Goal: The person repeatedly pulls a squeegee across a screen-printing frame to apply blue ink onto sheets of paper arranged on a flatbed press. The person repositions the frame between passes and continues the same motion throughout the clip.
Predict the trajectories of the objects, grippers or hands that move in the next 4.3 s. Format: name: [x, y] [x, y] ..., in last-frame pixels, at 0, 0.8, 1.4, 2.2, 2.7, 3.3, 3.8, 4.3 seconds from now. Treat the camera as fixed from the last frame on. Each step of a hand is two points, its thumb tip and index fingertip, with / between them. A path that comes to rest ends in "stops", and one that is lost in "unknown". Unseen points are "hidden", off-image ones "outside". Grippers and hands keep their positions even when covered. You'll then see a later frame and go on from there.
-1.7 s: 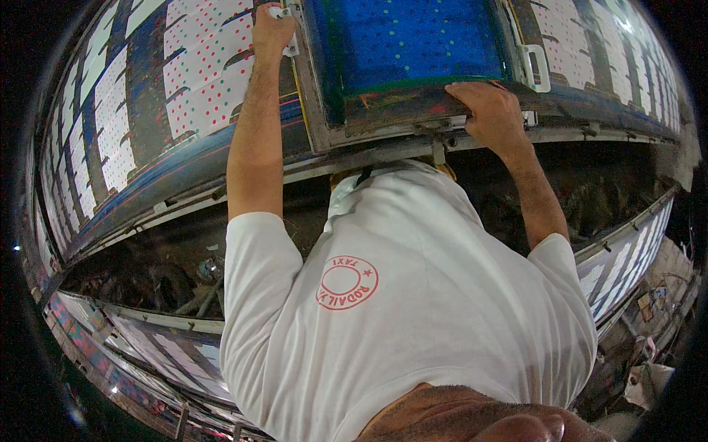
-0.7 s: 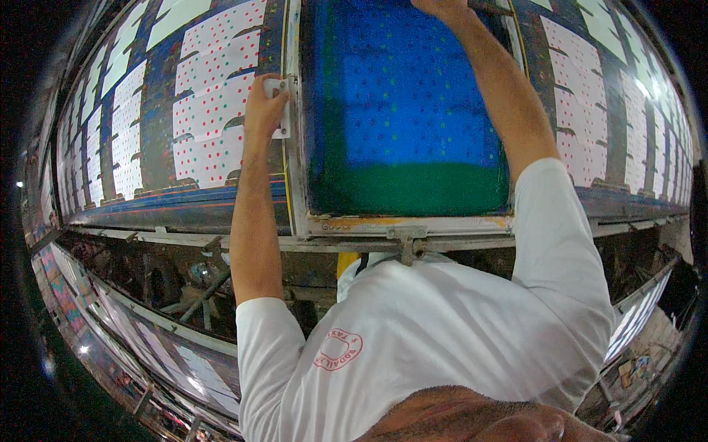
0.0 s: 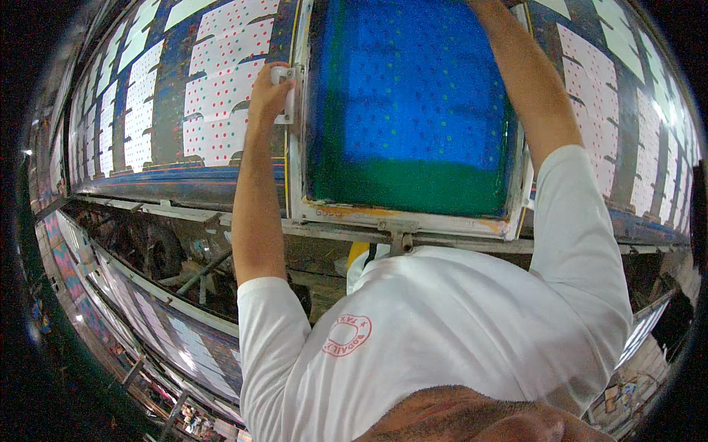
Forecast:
screen-printing frame with blue mesh: [415, 94] [416, 107] [405, 92] [415, 98] [436, 95] [574, 145] [585, 159] [581, 157]
paint-stained wooden squeegee: [430, 75] [418, 188] [411, 213] [409, 212] [415, 222] [552, 221] [566, 225] [559, 225]
left hand: [292, 83]/[287, 70] [301, 63]/[288, 50] [286, 52]/[277, 53] [275, 56]/[277, 64] [264, 56]/[275, 58] [468, 27]/[465, 33] [515, 58]/[504, 59] [508, 64]/[490, 60]
right hand: outside [431, 193]/[422, 168] [418, 232]/[412, 204] [541, 177]/[539, 163] [553, 179]/[549, 166] [633, 195]/[629, 185] [632, 199]/[628, 191] [627, 196]/[623, 188]

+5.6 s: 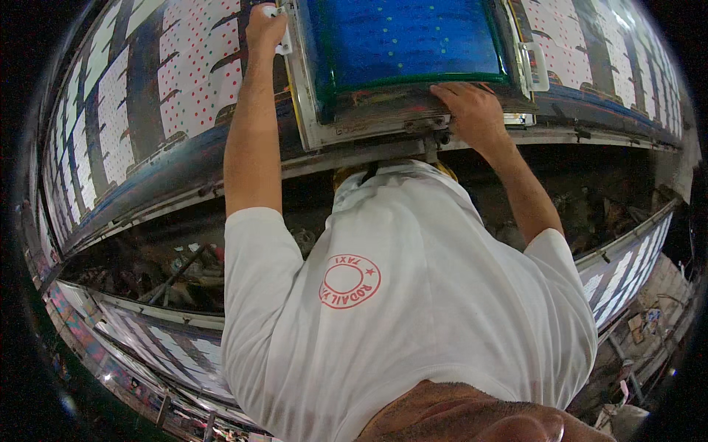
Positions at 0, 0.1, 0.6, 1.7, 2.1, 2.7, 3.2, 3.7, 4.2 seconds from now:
screen-printing frame with blue mesh: [404, 39] [404, 39] [405, 35] [394, 15] [393, 15] [394, 20] [398, 29] [398, 30] [377, 25]
paint-stained wooden squeegee: [427, 105] [427, 104] [427, 87] outside outside outside [424, 92] [425, 109] [445, 115]
left hand: [283, 14]/[269, 7] [283, 14]/[270, 8] [288, 11]/[273, 6] [276, 24]/[265, 20] [276, 24]/[265, 21] [280, 16]/[268, 13] [284, 10]/[269, 6] [281, 9]/[261, 10] [262, 8]/[255, 17]
right hand: [453, 111]/[433, 85] [452, 110]/[435, 85] [452, 96]/[431, 68] outside outside outside [450, 94]/[431, 74] [444, 119]/[429, 93] [486, 113]/[479, 92]

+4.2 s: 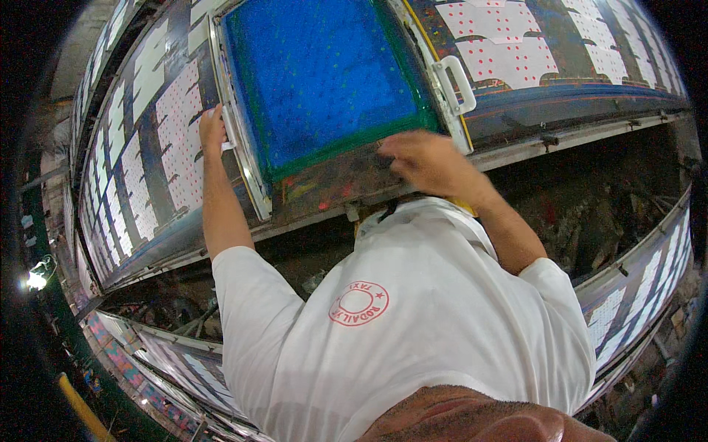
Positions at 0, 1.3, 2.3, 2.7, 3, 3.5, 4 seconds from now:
screen-printing frame with blue mesh: [324, 88] [423, 46] [498, 49] [495, 51] [504, 61] [479, 63] [485, 61]
paint-stained wooden squeegee: [356, 179] [455, 143] [522, 127] [516, 127] [523, 127] [525, 122] [523, 113]
left hand: [221, 104]/[220, 110] [250, 43]/[262, 48] [357, 10]/[355, 20] [364, 23]/[355, 24] [366, 37]/[351, 29] [375, 35]/[359, 27] [379, 34]/[363, 25]
right hand: [403, 163]/[390, 145] [548, 53]/[539, 50] [584, 65]/[576, 58] [583, 66]/[575, 59] [590, 73]/[592, 62] [545, 129]/[532, 104] [550, 116]/[535, 95]

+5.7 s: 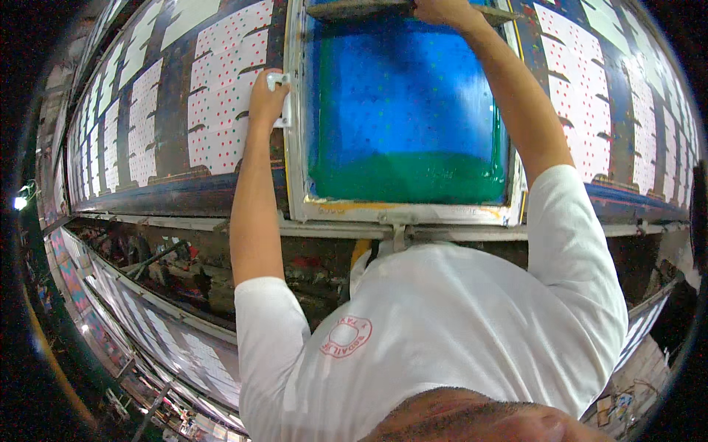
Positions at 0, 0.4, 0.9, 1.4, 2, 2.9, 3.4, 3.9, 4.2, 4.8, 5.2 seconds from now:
screen-printing frame with blue mesh: [405, 94] [410, 96] [408, 94] [396, 86] [412, 86] [542, 113] [574, 137] [568, 129] [568, 129] [542, 117] [542, 117]
paint-stained wooden squeegee: [412, 10] [419, 161] [413, 181] [420, 214] [408, 204] [536, 198] [563, 203] [558, 200] [559, 200] [534, 188] [568, 201]
left hand: [287, 86]/[281, 76] [294, 72]/[282, 61] [295, 65]/[281, 59] [281, 69]/[271, 67] [278, 72]/[270, 69] [417, 21]/[402, 19] [493, 48]/[486, 52] [492, 55]/[480, 62] [491, 59]/[478, 63] [466, 65]/[454, 52] [470, 64]/[452, 51]
right hand: [417, 8]/[423, 4] [439, 167]/[426, 152] [430, 190]/[425, 175] [448, 228]/[446, 204] [540, 153]/[533, 144] [618, 155]/[612, 151] [625, 166]/[620, 160] [621, 166]/[615, 160] [621, 168]/[616, 162] [628, 178]/[631, 170] [579, 219]/[575, 202]

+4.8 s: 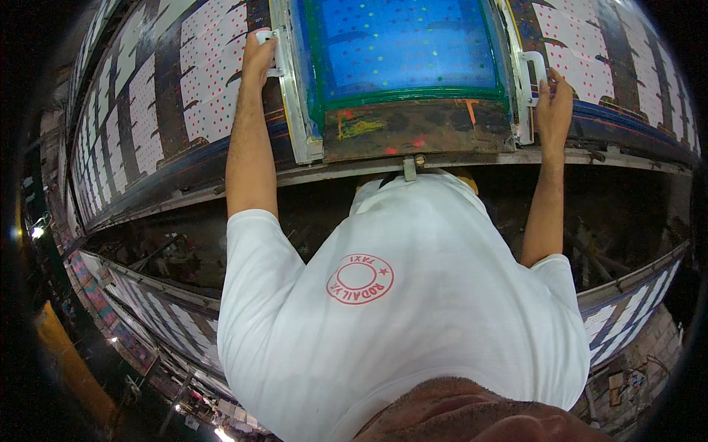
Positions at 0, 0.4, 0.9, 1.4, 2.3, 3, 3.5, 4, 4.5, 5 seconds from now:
screen-printing frame with blue mesh: [404, 46] [402, 46] [406, 46] [402, 46] [394, 30] [394, 35] [402, 46] [402, 42] [390, 36] [386, 30]
paint-stained wooden squeegee: [418, 127] [414, 127] [420, 113] [418, 105] outside outside [416, 104] [419, 120] [428, 137] [400, 142]
left hand: [276, 38]/[269, 31] [281, 35]/[269, 31] [285, 31]/[274, 26] [288, 32]/[277, 30] [278, 47]/[270, 42] [280, 42]/[270, 38] [284, 33]/[271, 29] [279, 26]/[268, 27] [263, 30]/[264, 37] [256, 31]/[264, 38]
right hand: [544, 80]/[551, 70] [448, 147]/[425, 125] [450, 124]/[428, 98] [437, 113]/[418, 86] outside outside [435, 104]/[422, 90] [439, 126]/[421, 105] [466, 149]/[450, 126] [543, 85]/[540, 76]

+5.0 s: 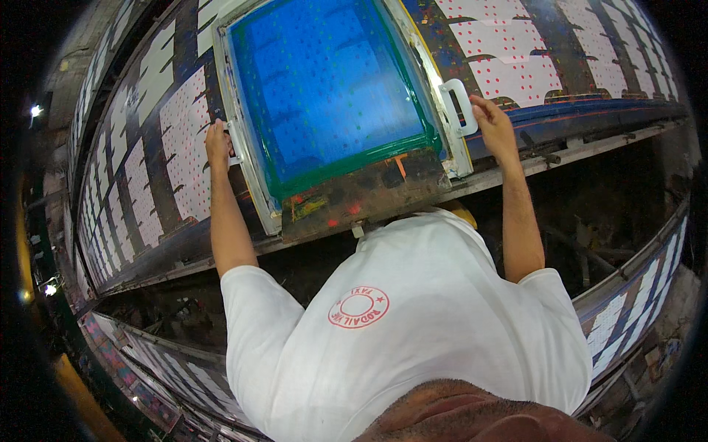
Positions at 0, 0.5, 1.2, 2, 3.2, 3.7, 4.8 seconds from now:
screen-printing frame with blue mesh: [330, 94] [329, 93] [441, 58] [506, 72] [487, 77] [496, 77] [475, 55]
paint-stained wooden squeegee: [363, 197] [366, 196] [466, 152] [525, 142] [532, 133] [529, 126] hidden
left hand: [218, 120]/[227, 124] [214, 125]/[225, 124] [252, 31]/[260, 36] [372, 26]/[363, 38] [384, 52]/[364, 42] [392, 52]/[372, 42] [384, 67]/[370, 60]
right hand: [476, 108]/[473, 98] [471, 100]/[463, 92] [555, 73]/[546, 65] [587, 84]/[579, 79] [551, 137]/[537, 117] [550, 129]/[534, 109] outside

